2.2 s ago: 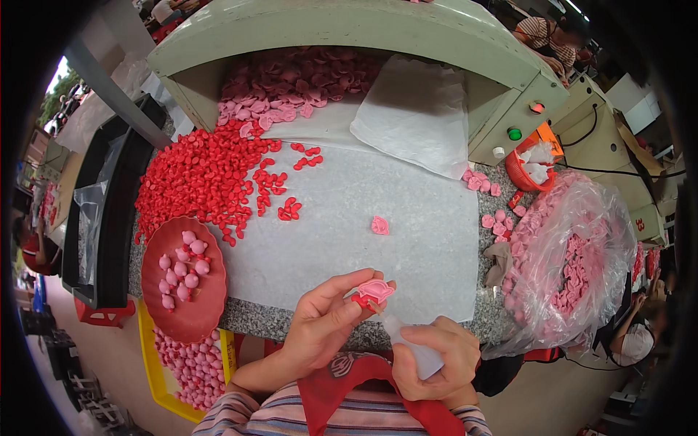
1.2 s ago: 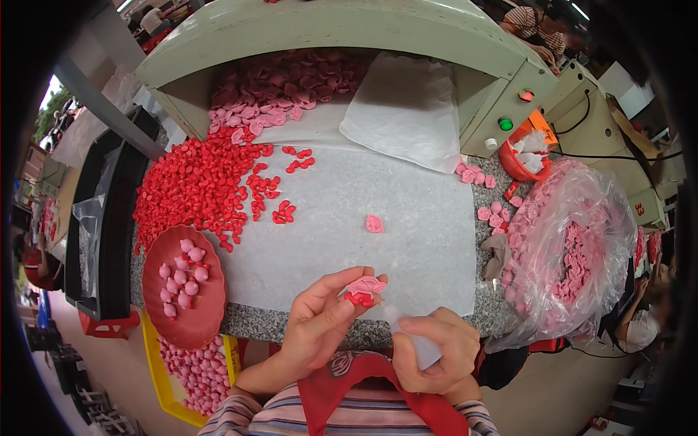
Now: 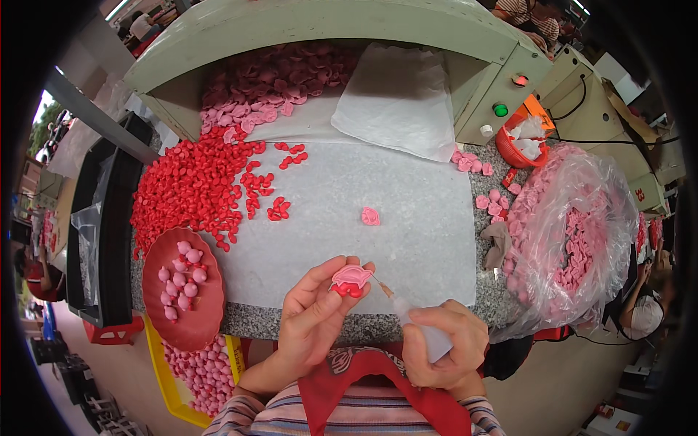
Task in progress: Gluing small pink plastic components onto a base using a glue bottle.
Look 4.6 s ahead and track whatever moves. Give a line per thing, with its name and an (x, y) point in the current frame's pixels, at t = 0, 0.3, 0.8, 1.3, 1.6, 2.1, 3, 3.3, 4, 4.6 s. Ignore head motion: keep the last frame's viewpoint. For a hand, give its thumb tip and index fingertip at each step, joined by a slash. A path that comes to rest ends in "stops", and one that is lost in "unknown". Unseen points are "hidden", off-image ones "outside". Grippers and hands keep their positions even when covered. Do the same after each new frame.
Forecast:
translucent glue bottle: (423, 329) (421, 330) (413, 336) (415, 341) (406, 348) (410, 347) (494, 223) (478, 206) (432, 233) (413, 314)
pink toy base with red feet: (350, 280) (349, 280) (348, 280) (349, 279) (348, 280) (348, 280) (350, 273) (341, 273) (370, 280) (366, 280)
pink plastic half shell: (482, 202) (482, 202) (482, 202) (482, 202) (482, 202) (482, 202) (482, 202) hidden hidden (375, 287)
left hand: (337, 294)/(343, 255) (334, 296)/(340, 255) (334, 295)/(340, 256) (334, 294)/(340, 254) (335, 295)/(341, 256) (335, 295)/(341, 255) (333, 287)/(340, 251) (329, 285)/(337, 253) (352, 288)/(363, 259) (360, 298)/(362, 263)
right hand: (414, 322)/(420, 313) (411, 324)/(418, 313) (397, 329)/(406, 318) (398, 334)/(409, 321) (394, 341)/(401, 327) (395, 340)/(407, 325) (482, 224)/(488, 213) (463, 214)/(468, 210) (422, 234)/(436, 224) (378, 300)/(387, 276)

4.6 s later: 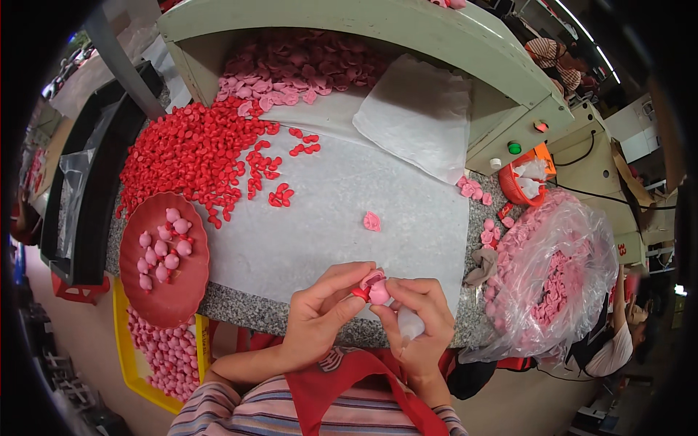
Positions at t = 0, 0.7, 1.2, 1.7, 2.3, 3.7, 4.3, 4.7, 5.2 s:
translucent glue bottle: (409, 324) (401, 332) (390, 341) (390, 351) (400, 324) (410, 309) (395, 323) (400, 305) (396, 321)
pink toy base with red feet: (369, 284) (371, 291) (373, 291) (369, 301) (369, 302) (361, 280) (366, 292) (367, 273) (361, 276)
pink plastic half shell: (380, 293) (378, 295) (375, 295) (372, 305) (373, 305) (359, 279) (364, 293) (366, 278) (363, 283)
left hand: (359, 301)/(368, 267) (363, 306)/(376, 276) (361, 305)/(371, 285) (356, 312)/(366, 298) (358, 307)/(366, 293) (360, 292)/(366, 263) (363, 302)/(366, 284) (352, 273)/(368, 269) (352, 283)/(358, 274)
right hand: (375, 306)/(390, 284) (374, 304)/(386, 290) (372, 304)/(383, 295) (366, 315)/(380, 311) (367, 314)/(386, 292) (369, 304)/(386, 287) (362, 310)/(382, 295) (361, 294)/(385, 279) (371, 296)/(382, 293)

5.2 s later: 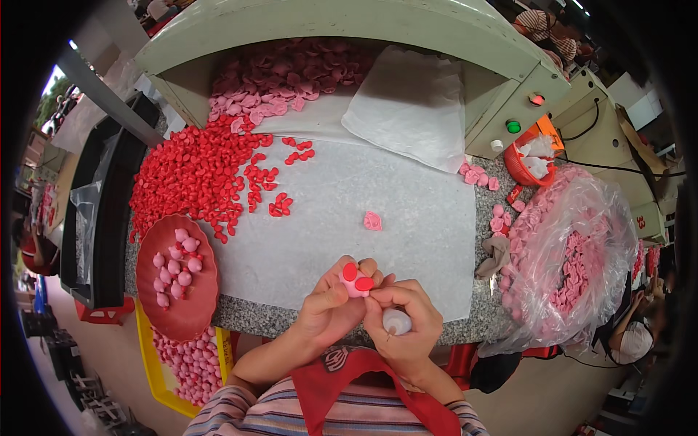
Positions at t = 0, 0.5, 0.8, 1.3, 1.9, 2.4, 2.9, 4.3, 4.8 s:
translucent glue bottle: (396, 322) (396, 321) (394, 317) (397, 313) (397, 314) (402, 321) (405, 324) (409, 314) (416, 310)
pink toy base with red feet: (356, 279) (355, 279) (356, 277) (360, 277) (360, 288) (354, 285) (356, 288) (375, 293) (386, 303)
pink plastic half shell: (354, 287) (354, 287) (355, 285) (357, 283) (354, 290) (358, 290) (355, 294) (370, 299) (382, 305)
left hand: (343, 287)/(352, 277) (342, 287)/(349, 281) (340, 286)/(350, 275) (340, 280)/(355, 266) (354, 298)/(361, 274) (348, 296)/(355, 266) (354, 305)/(358, 275) (373, 321)/(370, 277) (393, 317)/(382, 291)
right hand: (370, 298)/(378, 295) (368, 298)/(378, 293) (368, 296)/(376, 292) (362, 297)/(380, 278) (361, 301)/(372, 282) (370, 299)/(379, 292) (374, 301)/(382, 297) (368, 313)/(383, 287) (375, 304)/(398, 286)

